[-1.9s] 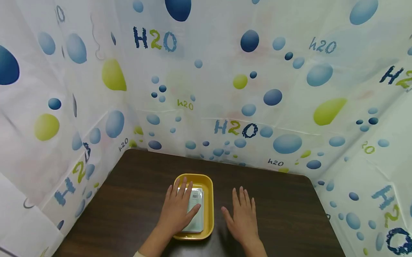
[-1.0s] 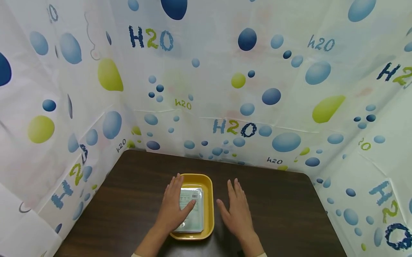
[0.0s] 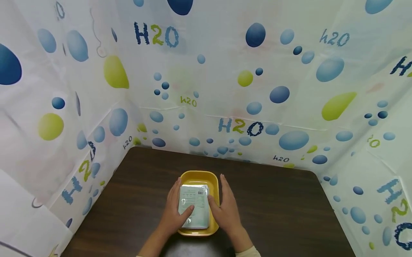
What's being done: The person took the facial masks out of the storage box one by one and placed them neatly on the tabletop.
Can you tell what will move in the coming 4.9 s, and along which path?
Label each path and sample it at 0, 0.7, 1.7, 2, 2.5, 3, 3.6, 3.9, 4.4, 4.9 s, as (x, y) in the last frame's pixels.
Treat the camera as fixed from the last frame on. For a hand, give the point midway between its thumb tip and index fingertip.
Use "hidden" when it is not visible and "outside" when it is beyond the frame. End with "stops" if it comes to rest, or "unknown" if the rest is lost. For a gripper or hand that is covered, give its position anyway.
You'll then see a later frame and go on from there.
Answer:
left hand: (182, 192) (183, 198) (183, 203) stops
right hand: (209, 185) (203, 188) (200, 193) stops

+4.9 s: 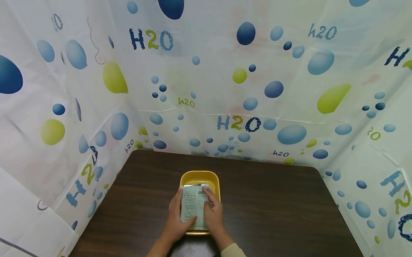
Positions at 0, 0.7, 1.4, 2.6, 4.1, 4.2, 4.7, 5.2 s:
pale green facial mask packet: (194, 207) (193, 206) (193, 206) (209, 186) (242, 178) (241, 179) (242, 190) (240, 192)
yellow plastic storage box: (200, 203) (200, 203) (200, 203) (200, 203) (202, 199) (202, 198) (204, 195) (204, 194)
left hand: (184, 203) (184, 202) (184, 202) (184, 203) (187, 199) (187, 198) (188, 193) (188, 192)
right hand: (199, 194) (191, 199) (193, 196) (212, 178) (245, 172) (245, 174) (245, 184) (242, 186)

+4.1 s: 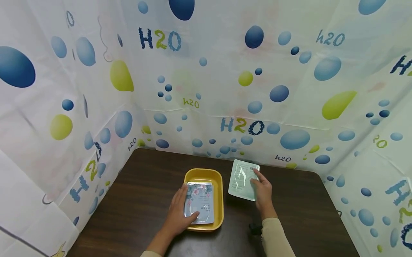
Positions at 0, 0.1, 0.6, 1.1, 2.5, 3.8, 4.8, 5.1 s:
pale green facial mask packet: (244, 180) (243, 181) (243, 192) stops
right hand: (248, 174) (247, 176) (246, 187) (243, 188) (240, 191) (245, 173) (221, 169) (218, 171)

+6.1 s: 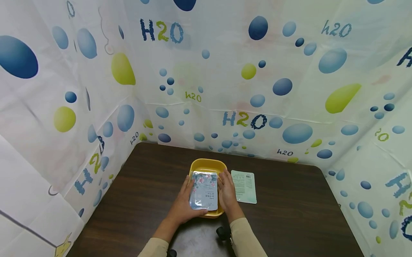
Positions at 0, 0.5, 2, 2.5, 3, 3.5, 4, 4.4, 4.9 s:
blue floral facial mask packet: (204, 191) (203, 191) (202, 190) (205, 186) (211, 182) (217, 176) (225, 173) (234, 170) (245, 168)
right hand: (218, 171) (216, 171) (202, 178) (206, 175) (211, 171) (219, 166) (228, 163) (238, 161) (249, 157)

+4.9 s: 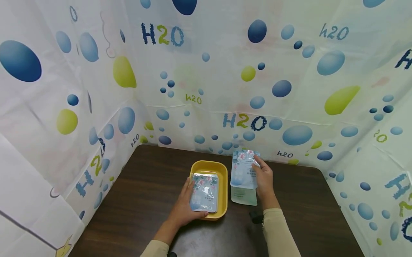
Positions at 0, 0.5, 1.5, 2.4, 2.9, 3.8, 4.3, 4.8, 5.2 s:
blue floral facial mask packet: (245, 169) (260, 169) (268, 187) (269, 191) (269, 191) stops
right hand: (249, 159) (265, 159) (270, 180) (271, 188) (261, 188) (265, 184) (260, 169) (253, 157) (242, 155)

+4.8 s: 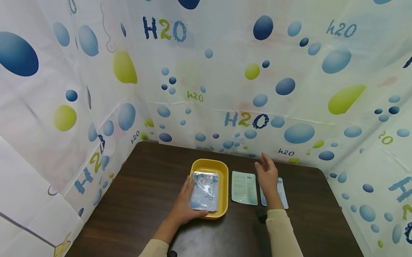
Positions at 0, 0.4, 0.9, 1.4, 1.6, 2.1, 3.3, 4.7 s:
right hand: (255, 157) (244, 155) (231, 155) (218, 164) (216, 167) (211, 174) (210, 177) unknown

